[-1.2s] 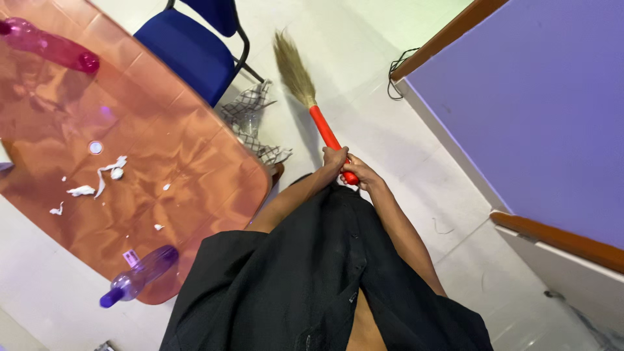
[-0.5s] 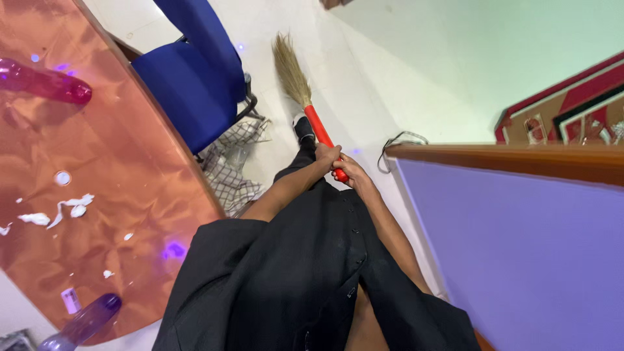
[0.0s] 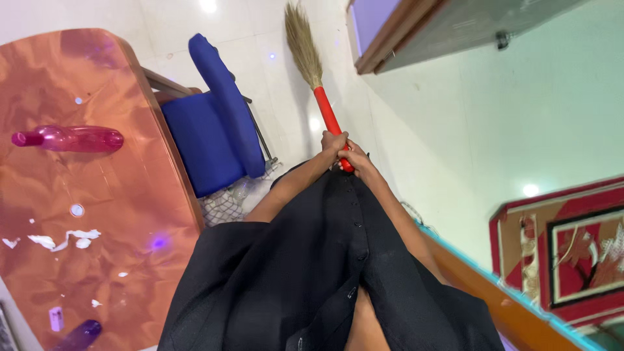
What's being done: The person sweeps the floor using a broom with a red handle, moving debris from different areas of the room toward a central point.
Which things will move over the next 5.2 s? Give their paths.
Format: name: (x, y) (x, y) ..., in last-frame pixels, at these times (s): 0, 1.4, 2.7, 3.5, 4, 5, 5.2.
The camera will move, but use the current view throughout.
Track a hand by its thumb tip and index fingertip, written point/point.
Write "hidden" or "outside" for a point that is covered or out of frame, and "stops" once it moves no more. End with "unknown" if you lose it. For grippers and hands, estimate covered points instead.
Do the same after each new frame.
grass broom with red handle: (319, 89) outside outside outside outside outside outside
left hand: (345, 134)/(332, 136) outside outside outside outside outside outside
right hand: (339, 155)/(337, 141) outside outside outside outside outside outside

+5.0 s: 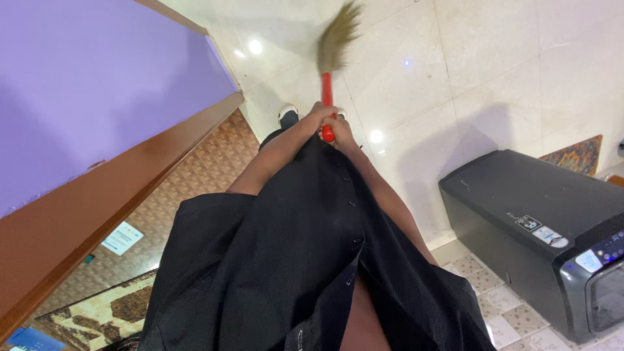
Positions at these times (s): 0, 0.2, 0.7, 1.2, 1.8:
grass broom with red handle: (327, 74) (302, 64) (315, 36) (315, 6) (306, 47)
left hand: (339, 107)/(333, 113) (326, 99)/(322, 107) (329, 80)/(319, 79) (346, 51)/(338, 56) (354, 54)/(346, 62)
right hand: (324, 122)/(323, 119) (319, 117)/(314, 110) (320, 102)/(320, 89) (348, 65)/(342, 58) (378, 66)/(359, 56)

